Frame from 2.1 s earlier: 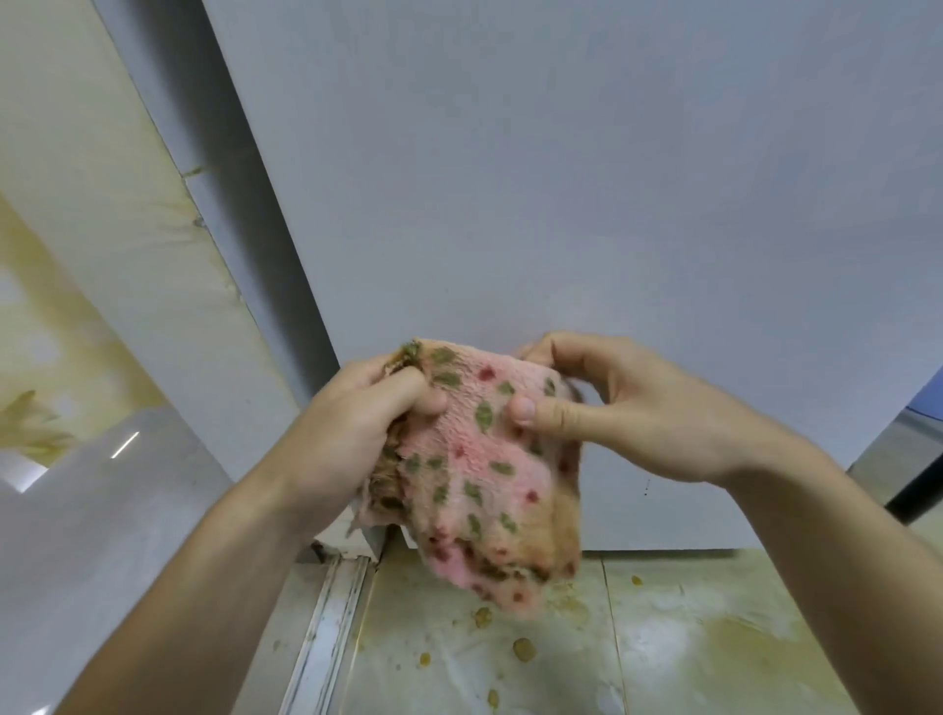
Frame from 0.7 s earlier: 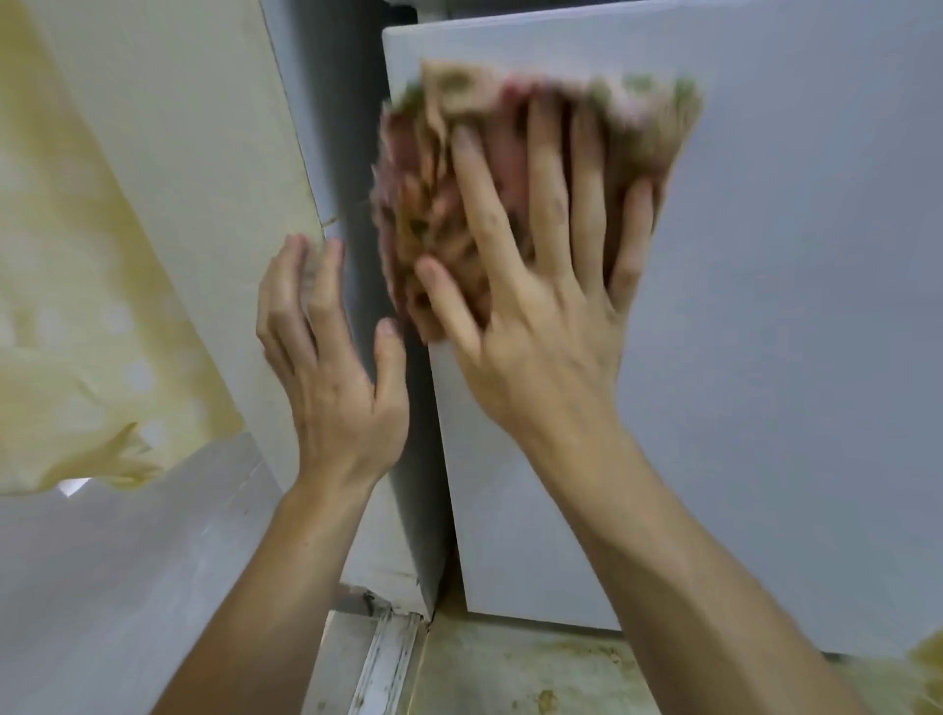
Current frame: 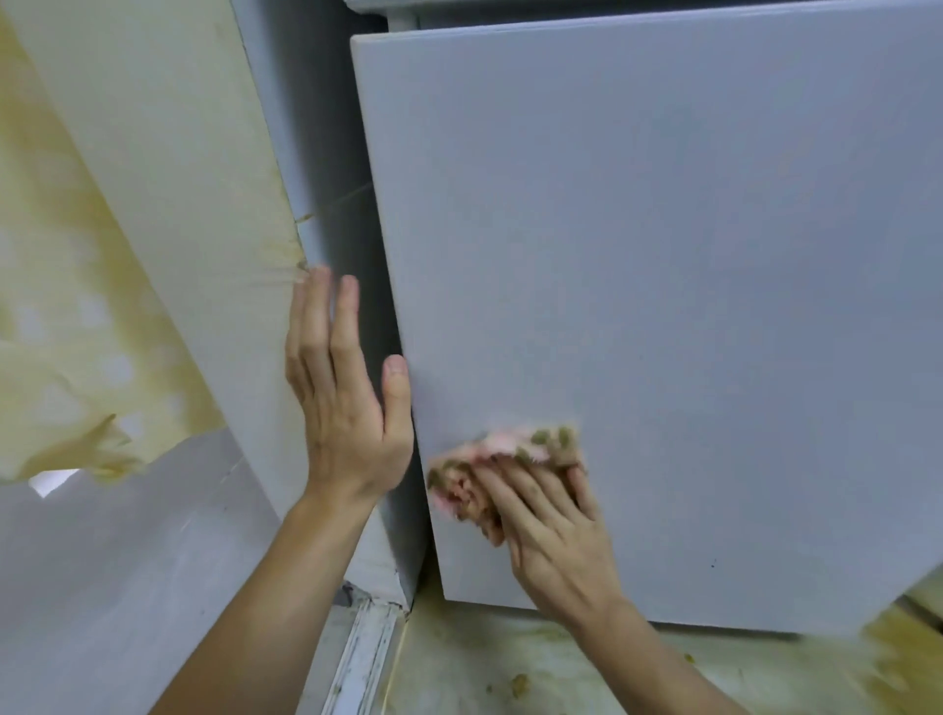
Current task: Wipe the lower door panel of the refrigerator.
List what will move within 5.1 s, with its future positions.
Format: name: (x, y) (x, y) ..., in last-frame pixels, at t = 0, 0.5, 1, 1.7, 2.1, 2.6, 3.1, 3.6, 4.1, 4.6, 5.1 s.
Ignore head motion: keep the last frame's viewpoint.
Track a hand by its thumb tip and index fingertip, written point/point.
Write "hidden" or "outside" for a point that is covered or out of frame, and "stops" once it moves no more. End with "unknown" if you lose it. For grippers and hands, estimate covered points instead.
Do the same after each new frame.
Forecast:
pink floral rag: (501, 475) (597, 347) (787, 155) (901, 325) (894, 354) outside (850, 535) outside (782, 578) (757, 471) (714, 483)
left hand: (389, 350)/(345, 280) (436, 355)/(395, 283) (521, 386)/(514, 298) (635, 409)/(684, 312) (698, 378)/(733, 270) (735, 399)/(765, 292) (732, 395)/(796, 281) (766, 414)/(856, 316) (670, 457)/(688, 369) (617, 461)/(616, 395) (557, 469)/(566, 411)
right hand: (511, 480)/(485, 431) (565, 381)/(576, 324) (726, 212)/(783, 117) (862, 355)/(890, 264) (832, 390)/(872, 317) (904, 365)/outside (814, 554)/(810, 506) outside (741, 601)/(773, 551) (718, 520)/(725, 477) (707, 509)/(679, 465)

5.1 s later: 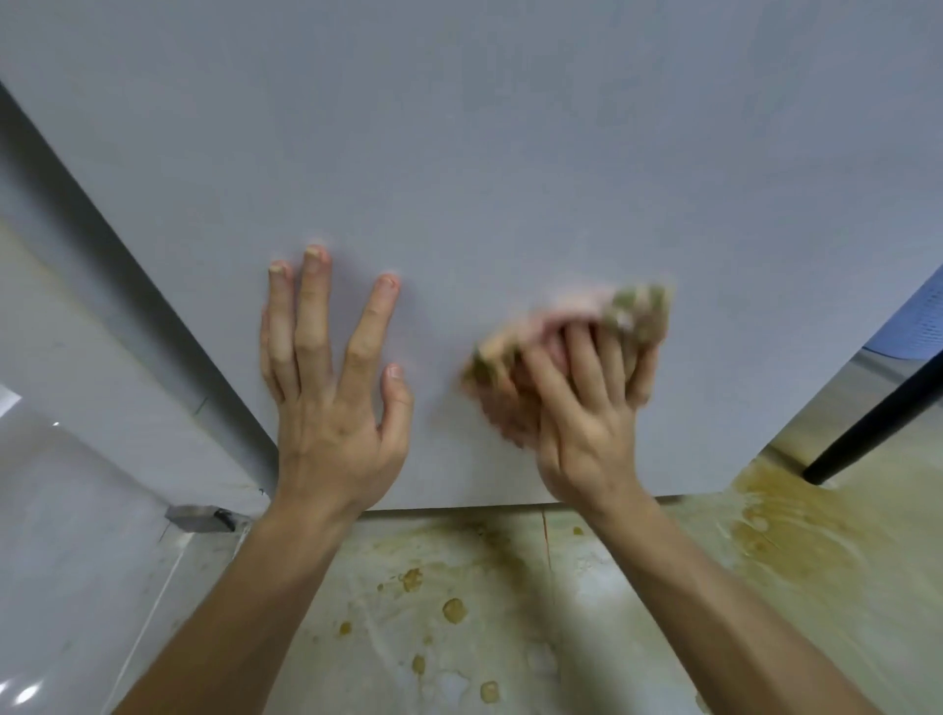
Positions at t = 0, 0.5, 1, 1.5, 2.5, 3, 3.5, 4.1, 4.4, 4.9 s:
pink floral rag: (563, 351) (483, 462) (376, 310) (400, 474) (338, 445) (320, 386) (431, 343) (531, 499) (671, 325) (600, 488)
left hand: (384, 354)/(374, 276) (331, 351)/(302, 272) (250, 390)/(236, 288) (246, 416)/(230, 322) (203, 371)/(158, 291) (154, 339)/(84, 257) (309, 378)/(248, 298) (398, 389)/(387, 303) (481, 398)/(509, 323) (497, 398)/(525, 310)
right hand: (558, 381)/(522, 333) (501, 500)/(449, 459) (374, 341)/(348, 281) (411, 506)/(358, 471) (356, 444)/(304, 413) (321, 408)/(276, 364) (468, 341)/(427, 284) (572, 532)/(517, 501) (633, 359)/(669, 301) (628, 524)/(581, 486)

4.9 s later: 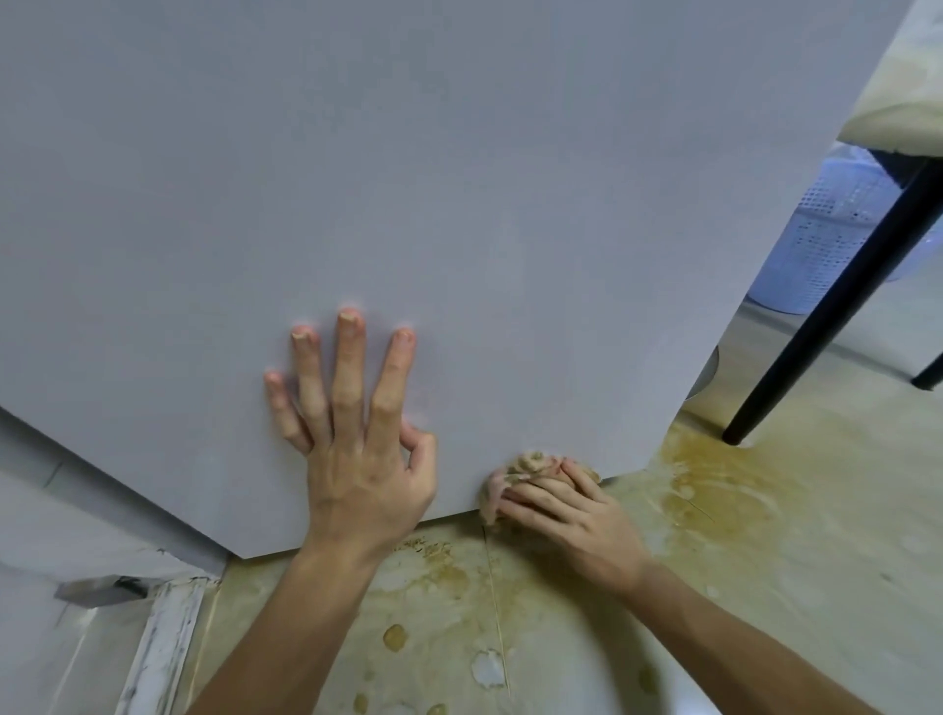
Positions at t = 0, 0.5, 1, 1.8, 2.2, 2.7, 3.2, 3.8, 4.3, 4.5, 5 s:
pink floral rag: (528, 484) (663, 362) (641, 421) (692, 340) outside (518, 223) (517, 42) (516, 236) (296, 364) (385, 400) (516, 54)
left hand: (390, 414)/(388, 322) (461, 407)/(497, 318) (463, 407)/(498, 316) (491, 305)/(520, 163) (375, 260)/(316, 117) (302, 316)/(226, 190) (199, 301)/(62, 157) (220, 346)/(88, 198) (189, 351)/(61, 196) (259, 350)/(159, 220) (178, 357)/(21, 208)
right hand: (560, 514)/(505, 486) (620, 380)/(701, 329) (625, 412)/(713, 360) (677, 321)/(789, 255) outside (561, 162)/(546, 102) (456, 25)/outside (540, 235)/(583, 141) (313, 378)/(278, 310) (414, 412)/(373, 361) (410, 42)/outside

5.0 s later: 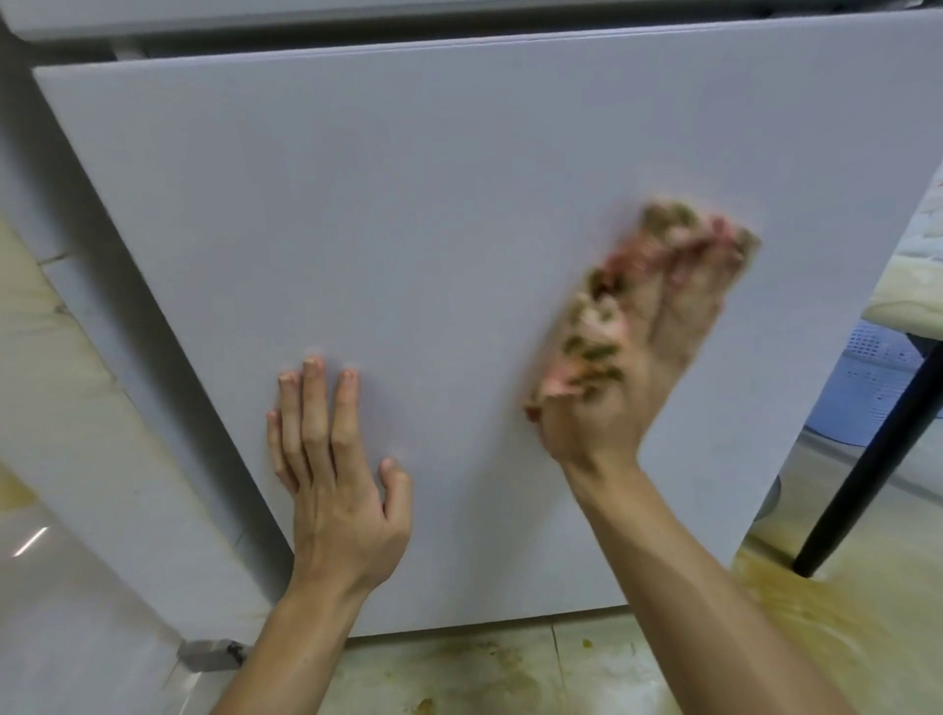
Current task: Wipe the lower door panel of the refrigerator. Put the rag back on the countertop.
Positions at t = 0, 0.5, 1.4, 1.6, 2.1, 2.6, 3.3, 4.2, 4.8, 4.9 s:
pink floral rag: (634, 302) (469, 496) (448, 534) (446, 601) outside hidden hidden hidden hidden hidden
left hand: (377, 458)/(335, 368) (357, 471)/(315, 381) (429, 568)/(420, 496) (435, 611)/(444, 572) outside unknown
right hand: (573, 296)/(606, 236) (492, 503)/(465, 466) (468, 546)/(447, 510) (462, 606)/(452, 572) outside unknown

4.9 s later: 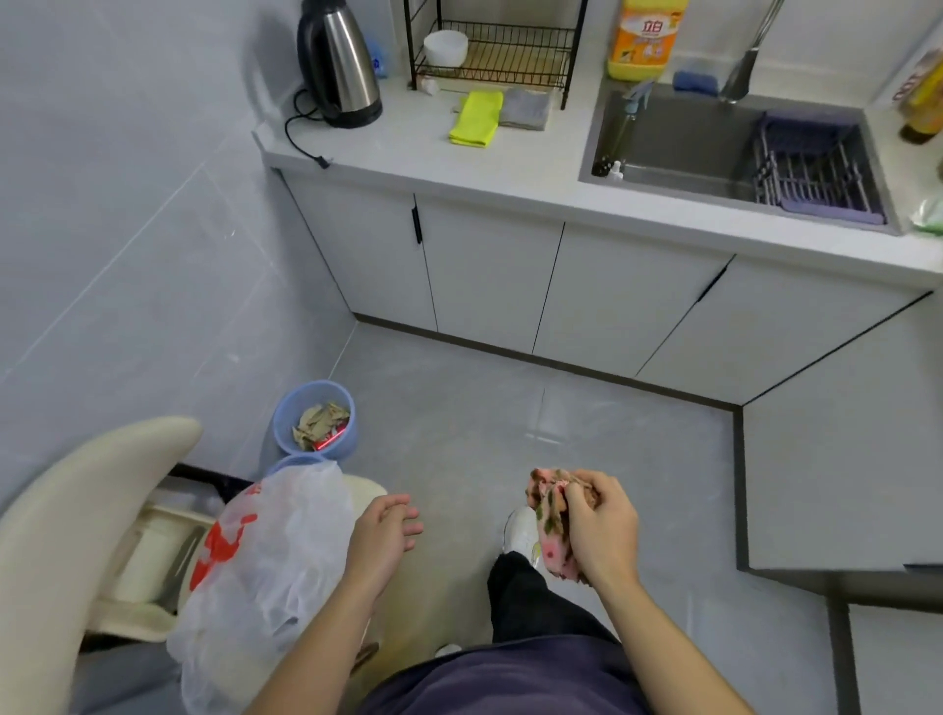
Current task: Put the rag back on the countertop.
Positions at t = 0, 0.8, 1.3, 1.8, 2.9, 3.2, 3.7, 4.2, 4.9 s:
pink floral rag: (557, 520) (499, 253) (485, 162) (506, 120) (506, 103) (500, 110) (497, 111) (501, 34) (514, 71)
left hand: (394, 510)/(411, 503) (415, 275)/(427, 274) (458, 159)/(470, 154) (502, 108)/(511, 103) (503, 69)/(504, 73) (474, 77)/(481, 68) (451, 75)/(458, 74) (448, 24)/(452, 16) (462, 53)/(473, 39)
right hand: (573, 487)/(563, 480) (511, 243)/(503, 233) (500, 144)/(493, 139) (514, 100)/(526, 106) (522, 131)/(530, 127) (540, 118)/(549, 131) (559, 123)/(557, 113) (586, 31)/(582, 23) (590, 50)/(585, 45)

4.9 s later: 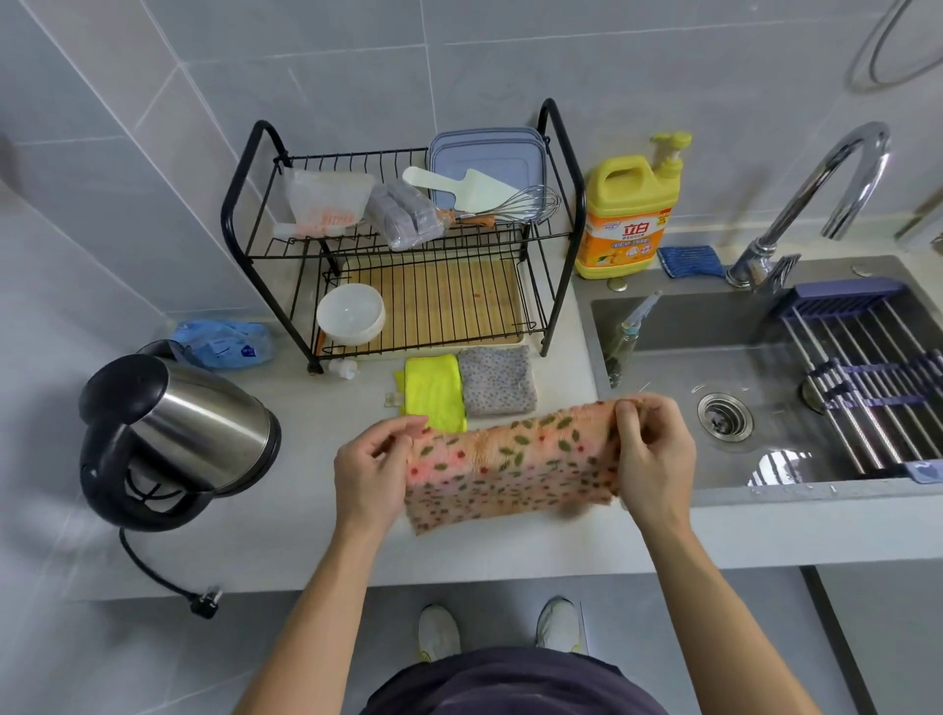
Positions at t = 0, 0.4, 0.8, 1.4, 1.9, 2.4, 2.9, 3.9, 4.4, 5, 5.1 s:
pink floral rag: (511, 466) (507, 359) (502, 466) (502, 478) (501, 478) (495, 481) (454, 479) (455, 485) (459, 486) (463, 498) (466, 500)
left hand: (405, 431)/(418, 412) (365, 345)/(350, 313) (396, 473)/(401, 453) (404, 456)/(393, 437) (416, 508)/(407, 511) (439, 493)/(450, 487) (434, 502)/(436, 480) (392, 467)/(398, 467) (414, 464)/(418, 463) (419, 461)/(414, 464) (423, 459)/(419, 464)
right hand: (629, 403)/(623, 404) (677, 320)/(671, 314) (618, 475)/(609, 480) (587, 452)/(590, 445) (570, 509)/(595, 511) (539, 496)/(539, 486) (476, 524)/(475, 512) (497, 541)/(484, 516) (494, 532)/(481, 513) (508, 530)/(501, 522) (512, 533)/(502, 520)

